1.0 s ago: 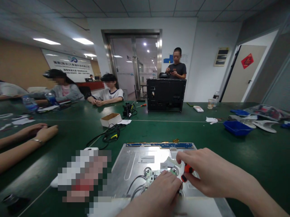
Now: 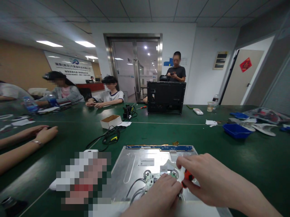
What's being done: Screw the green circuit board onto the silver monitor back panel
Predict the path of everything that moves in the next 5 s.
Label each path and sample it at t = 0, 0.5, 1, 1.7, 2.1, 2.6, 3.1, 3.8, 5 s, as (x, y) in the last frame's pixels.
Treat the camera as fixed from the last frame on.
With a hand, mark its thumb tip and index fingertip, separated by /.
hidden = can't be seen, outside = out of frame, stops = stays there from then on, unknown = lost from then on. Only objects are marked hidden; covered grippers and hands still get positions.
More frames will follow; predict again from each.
left hand: (175, 202)/(182, 196) (175, 201)/(181, 196) (176, 204)/(181, 197) (178, 201)/(183, 196) (178, 197)/(181, 196) (179, 199)/(180, 197) (180, 196)/(182, 192) stops

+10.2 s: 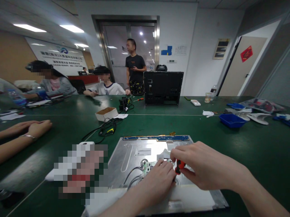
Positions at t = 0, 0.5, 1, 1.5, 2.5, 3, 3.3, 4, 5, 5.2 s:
left hand: (175, 182)/(177, 175) (175, 182)/(177, 176) (175, 181)/(175, 177) (174, 182)/(176, 177) (172, 184)/(175, 182) stops
right hand: (184, 170)/(178, 169) (181, 169)/(178, 168) (182, 168)/(177, 165) (179, 168)/(179, 164) (179, 167)/(176, 162) (180, 165)/(175, 161) (182, 169)/(177, 166) (182, 168)/(176, 164) (184, 169)/(179, 164) (183, 166)/(177, 162)

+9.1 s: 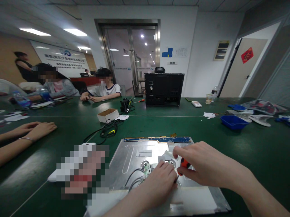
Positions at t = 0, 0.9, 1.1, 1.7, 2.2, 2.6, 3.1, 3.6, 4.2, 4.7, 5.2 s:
right hand: (182, 168)/(177, 163) (182, 168)/(175, 163) (183, 170)/(177, 165) (181, 166)/(177, 163) (182, 170)/(176, 165) (183, 171)/(179, 169) (183, 169)/(179, 166) (179, 169)/(179, 164) (180, 166)/(179, 165) (181, 166)/(180, 164) (182, 170)/(181, 168)

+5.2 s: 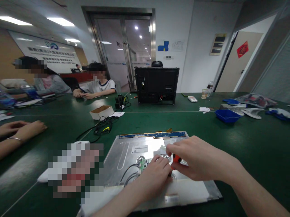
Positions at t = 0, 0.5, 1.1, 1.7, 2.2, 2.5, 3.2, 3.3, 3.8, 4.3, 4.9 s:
right hand: (176, 164)/(175, 162) (176, 165)/(172, 161) (177, 164)/(173, 160) (178, 166)/(174, 163) (177, 165)/(173, 161) (177, 164)/(173, 160) (176, 164)/(173, 162) (178, 167)/(172, 163) (175, 162)/(171, 159) (175, 163)/(173, 161) (177, 160)/(172, 155)

